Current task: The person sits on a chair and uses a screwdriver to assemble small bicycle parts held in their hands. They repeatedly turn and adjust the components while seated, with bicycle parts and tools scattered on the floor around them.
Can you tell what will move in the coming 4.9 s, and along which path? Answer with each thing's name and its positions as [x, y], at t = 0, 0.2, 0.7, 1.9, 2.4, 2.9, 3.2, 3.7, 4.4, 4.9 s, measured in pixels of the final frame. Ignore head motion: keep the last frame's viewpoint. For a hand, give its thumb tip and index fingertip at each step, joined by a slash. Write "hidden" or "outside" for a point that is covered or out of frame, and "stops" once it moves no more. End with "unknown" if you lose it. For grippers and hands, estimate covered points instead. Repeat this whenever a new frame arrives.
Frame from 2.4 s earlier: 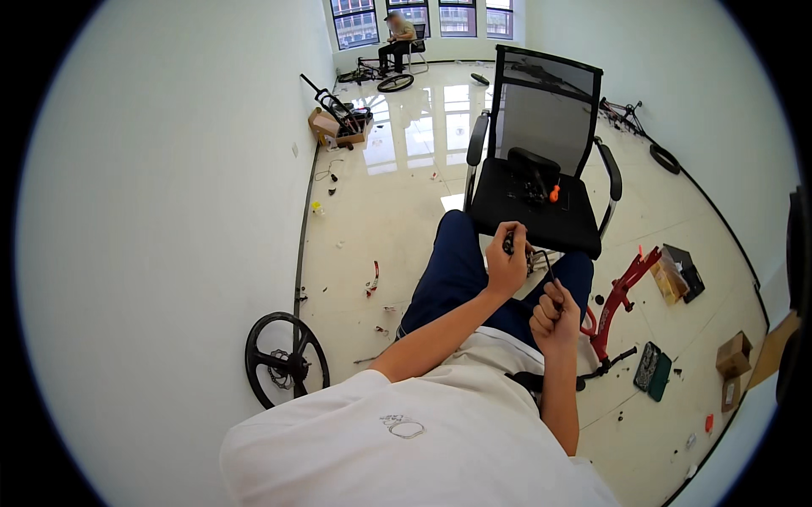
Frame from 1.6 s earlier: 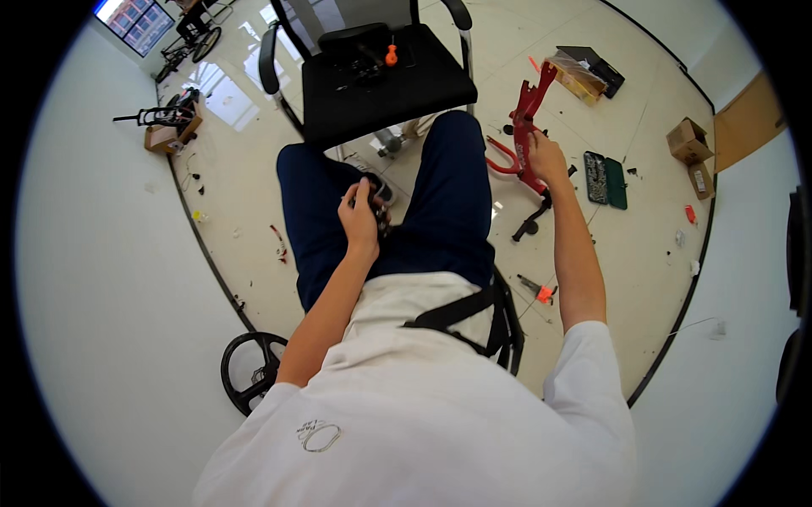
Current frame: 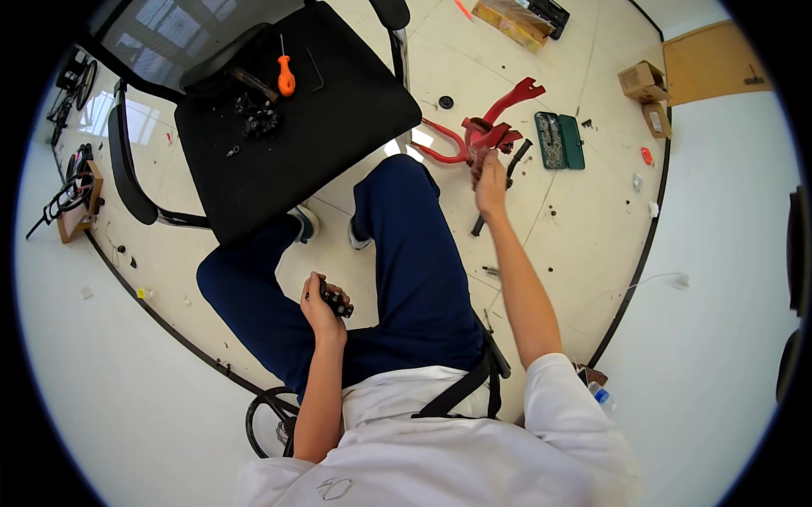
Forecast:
small black bicycle part: [335, 300] [341, 300] [345, 296] [350, 299] [350, 298] [352, 301] [354, 294] [365, 290] [342, 297] [343, 297]
thin black hex key: hidden hidden [469, 178] [465, 196] [472, 143] [359, 120] [356, 116] [350, 109] [341, 99] [341, 99]
long black hex key: [316, 70] [316, 70] [316, 70] [316, 70] [316, 70] [316, 70] [305, 62] [384, 57] [542, 166] [543, 167]
left hand: [313, 274]/[324, 278] [318, 277]/[328, 280] [323, 272]/[334, 277] [331, 272]/[341, 276] [331, 271]/[341, 277] [330, 275]/[338, 278] [334, 276]/[342, 278] [341, 271]/[346, 270] [325, 274]/[332, 275] [323, 275]/[331, 278]
right hand: [495, 150]/[482, 171] [489, 150]/[474, 171] [497, 158]/[478, 171] [467, 170]/[463, 178] [454, 124]/[459, 126] [366, 140]/[372, 128] [311, 69]/[326, 57] [372, 58]/[379, 63] [529, 152]/[529, 160] [532, 152]/[533, 162]

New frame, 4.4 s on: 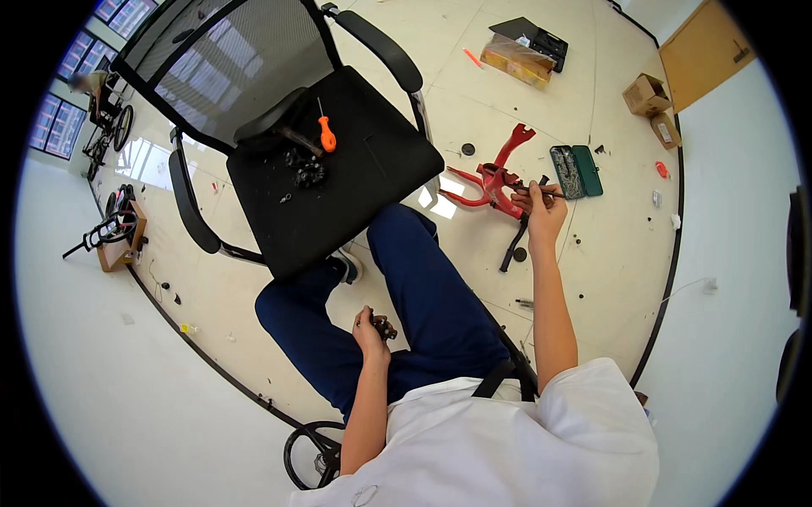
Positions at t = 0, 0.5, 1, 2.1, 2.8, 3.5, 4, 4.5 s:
long black hex key: [543, 191] [545, 192] [546, 196] [538, 201] [484, 233] [504, 183] [514, 158] [514, 170]
right hand: [533, 182]/[535, 190] [537, 182]/[539, 191] [537, 182]/[538, 192] [531, 183]/[529, 191] [495, 205]/[485, 222] [509, 179]/[494, 195] [528, 178]/[510, 168] [498, 191]/[494, 186]

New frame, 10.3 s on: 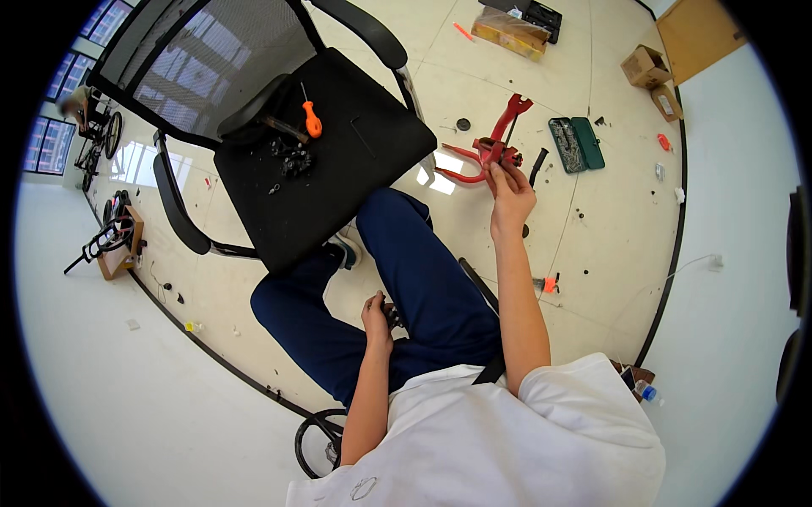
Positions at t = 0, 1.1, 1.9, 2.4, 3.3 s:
long black hex key: [507, 139] [483, 210] [513, 136] stops
right hand: [497, 166]/[501, 161] [470, 241]/[472, 239] [499, 165]/[503, 166] [504, 160]/[506, 161] [507, 156]/[509, 156]

